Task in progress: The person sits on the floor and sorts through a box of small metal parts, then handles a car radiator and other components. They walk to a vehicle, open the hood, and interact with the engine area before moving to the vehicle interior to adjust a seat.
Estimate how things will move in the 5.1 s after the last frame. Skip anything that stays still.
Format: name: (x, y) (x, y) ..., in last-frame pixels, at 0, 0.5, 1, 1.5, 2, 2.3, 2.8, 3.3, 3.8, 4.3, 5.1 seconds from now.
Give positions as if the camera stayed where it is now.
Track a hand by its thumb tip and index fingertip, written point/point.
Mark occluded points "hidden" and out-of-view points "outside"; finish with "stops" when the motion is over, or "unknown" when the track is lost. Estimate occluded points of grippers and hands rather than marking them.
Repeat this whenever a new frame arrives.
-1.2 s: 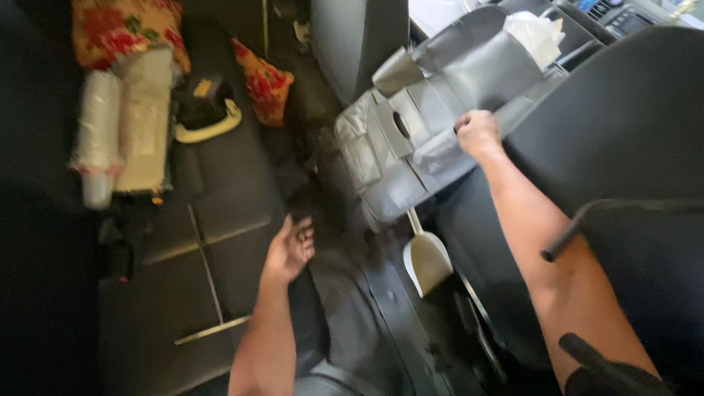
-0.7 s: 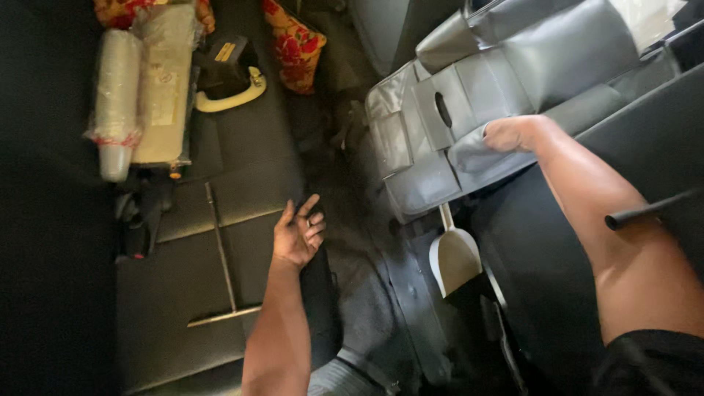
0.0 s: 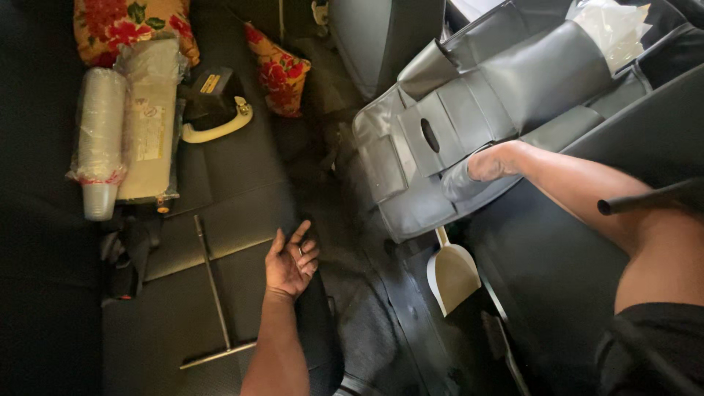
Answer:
bunch of small metal parts: hidden hidden hidden hidden hidden (499, 140) (247, 293) (234, 307) stops
left hand: (277, 229)/(308, 224) (279, 229)/(308, 223) (280, 228)/(309, 221) (280, 227)/(311, 220) (281, 226)/(310, 220) (284, 225)/(313, 218) (166, 294)/(183, 292) (155, 322)/(171, 320) (297, 257)/(319, 251) (289, 250)/(316, 243) (424, 189)/(424, 192)
right hand: (470, 180)/(471, 183) (471, 179)/(473, 182) (474, 174)/(477, 178) (485, 153)/(490, 155) (502, 136)/(502, 134) (480, 138)/(478, 136) (255, 294)/(248, 285) (294, 253)/(274, 242) (526, 109)/(509, 105) (483, 165)/(484, 169) (487, 172)/(486, 178)

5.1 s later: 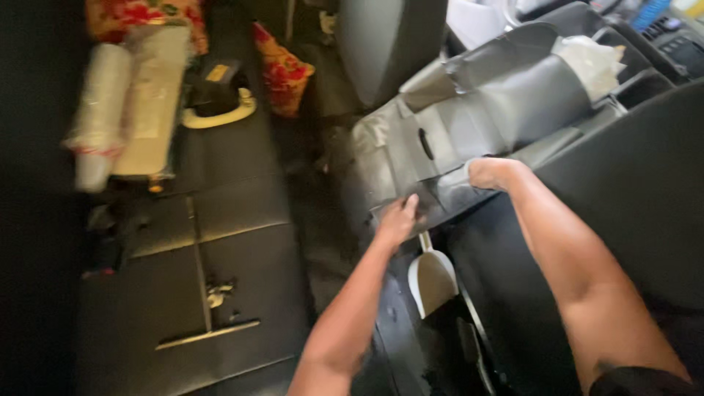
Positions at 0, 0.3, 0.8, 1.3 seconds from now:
left hand: (415, 197)/(414, 200) (437, 182)/(438, 190) (440, 177)/(437, 183) (425, 184)/(420, 190)
right hand: (474, 187)/(473, 192) (467, 181)/(465, 186) (465, 186)/(457, 191) (470, 178)/(467, 185)

